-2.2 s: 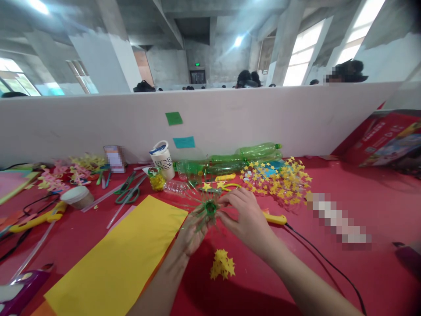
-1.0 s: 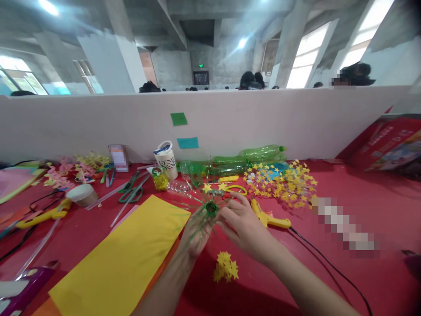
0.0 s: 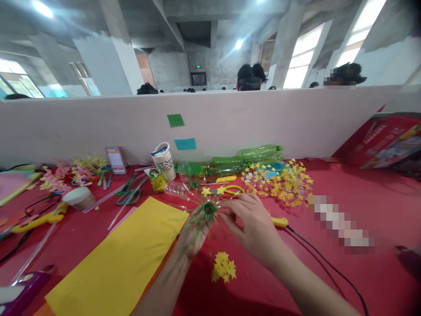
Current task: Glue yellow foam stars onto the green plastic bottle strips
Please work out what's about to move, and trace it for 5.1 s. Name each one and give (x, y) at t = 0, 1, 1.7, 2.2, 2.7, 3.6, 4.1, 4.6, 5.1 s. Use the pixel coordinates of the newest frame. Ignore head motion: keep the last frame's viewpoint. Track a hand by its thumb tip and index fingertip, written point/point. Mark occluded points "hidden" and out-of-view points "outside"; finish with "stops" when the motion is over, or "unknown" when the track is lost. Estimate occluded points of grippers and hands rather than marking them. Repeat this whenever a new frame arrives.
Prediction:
right hand: (226, 214)/(221, 211) (222, 220)/(218, 223) (224, 218)/(220, 214) (223, 222)/(218, 223) (221, 215)/(221, 221) (225, 216)/(221, 208) (223, 220)/(217, 214) (227, 215)/(222, 207) (236, 209)/(229, 208)

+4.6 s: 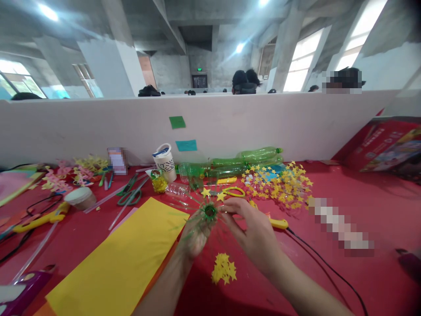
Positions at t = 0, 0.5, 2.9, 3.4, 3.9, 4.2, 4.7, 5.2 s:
green plastic bottle top cut into strips: (210, 212) (209, 212) (216, 218) (212, 214) stops
right hand: (228, 216)/(223, 208) (237, 210)/(230, 209) (227, 215)/(229, 226) (225, 219)/(224, 219) (228, 215)/(224, 215) (225, 217)/(223, 221) (226, 219)/(223, 221) (226, 221)/(224, 223)

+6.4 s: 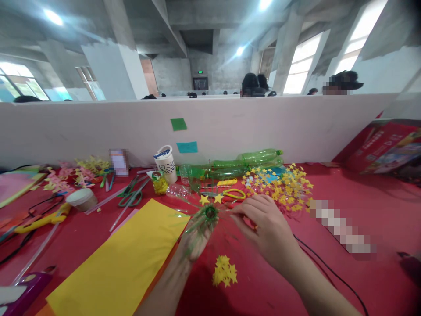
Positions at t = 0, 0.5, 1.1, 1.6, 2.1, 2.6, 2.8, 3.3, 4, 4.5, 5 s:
left hand: (206, 216)/(206, 208) (205, 215)/(205, 207) (211, 217)/(205, 207) (213, 219)/(206, 211) stops
right hand: (236, 215)/(233, 218) (237, 215)/(232, 215) (231, 216)/(226, 216) (227, 215)/(226, 212) (228, 216)/(221, 209) (228, 215)/(222, 209) (228, 215)/(222, 212) (226, 218)/(221, 220) (226, 219)/(222, 210) (229, 215)/(224, 203) (225, 224)/(221, 225)

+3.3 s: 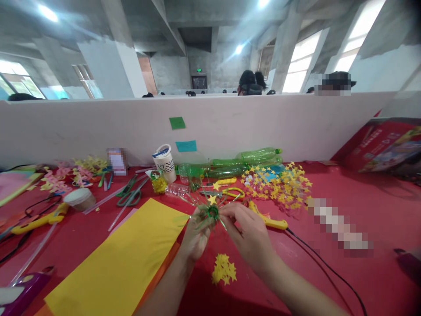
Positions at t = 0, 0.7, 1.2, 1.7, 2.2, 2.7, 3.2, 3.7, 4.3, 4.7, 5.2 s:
left hand: (213, 217)/(207, 205) (212, 218)/(207, 208) (215, 219)/(209, 209) (214, 219)/(207, 209) (209, 217)/(205, 209) (210, 218)/(203, 214) (211, 218)/(206, 211) stops
right hand: (226, 217)/(220, 219) (225, 218)/(222, 209) (228, 214)/(223, 201) (224, 223)/(220, 224) (220, 223)/(210, 221) (219, 223)/(210, 228) (220, 220)/(213, 222) (224, 218)/(221, 209) (224, 220)/(218, 213) (224, 220)/(217, 214) (224, 222)/(217, 228)

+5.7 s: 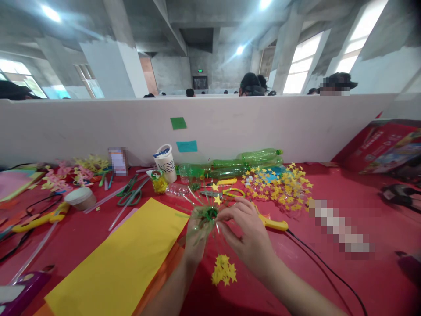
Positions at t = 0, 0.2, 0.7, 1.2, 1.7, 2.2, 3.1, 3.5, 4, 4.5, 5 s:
green plastic bottle top cut into strips: (211, 214) (212, 215) (211, 215) (211, 215) (212, 214) (212, 214) (211, 213) (213, 217) (214, 221) (214, 224) (214, 224)
left hand: (214, 219)/(209, 212) (215, 220)/(209, 212) (214, 221)/(209, 212) (215, 218)/(210, 211) (216, 220)/(209, 211) (214, 219)/(208, 211) (211, 219)/(210, 207) (200, 227)/(200, 209) (193, 218)/(188, 205) (180, 217)/(180, 214) (201, 232)/(205, 226)
right hand: (224, 222)/(219, 224) (225, 220)/(220, 222) (223, 224)/(217, 213) (225, 224)/(224, 225) (223, 220)/(222, 225) (224, 220)/(224, 222) (226, 209)/(223, 211) (229, 210)/(224, 213) (228, 216)/(226, 216) (234, 253)/(234, 257) (227, 260)/(229, 264)

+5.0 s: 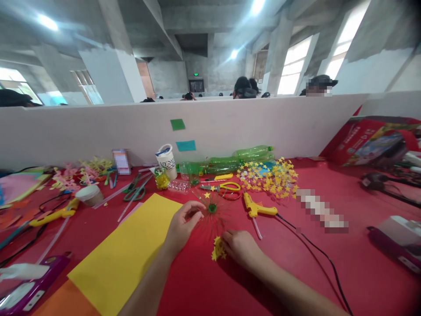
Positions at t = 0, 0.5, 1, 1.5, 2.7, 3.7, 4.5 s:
yellow hot glue gun: (255, 208) (255, 208) (255, 208) (255, 208) (254, 194) (228, 212) (228, 212)
small yellow foam star: hidden (224, 235) (224, 227) (224, 226) (197, 195) (203, 205) (204, 204)
left hand: (201, 213)/(204, 209) (213, 226)/(215, 223) (222, 230)/(223, 233) (223, 229)/(222, 230) (197, 198)/(197, 200) (202, 207)/(203, 209) (202, 207)/(203, 208)
right hand: (224, 240)/(227, 245) (227, 234)/(226, 240) (228, 229)/(228, 235) (228, 228)/(227, 233) (255, 203)/(252, 196) (223, 219)/(223, 225) (223, 219)/(221, 224)

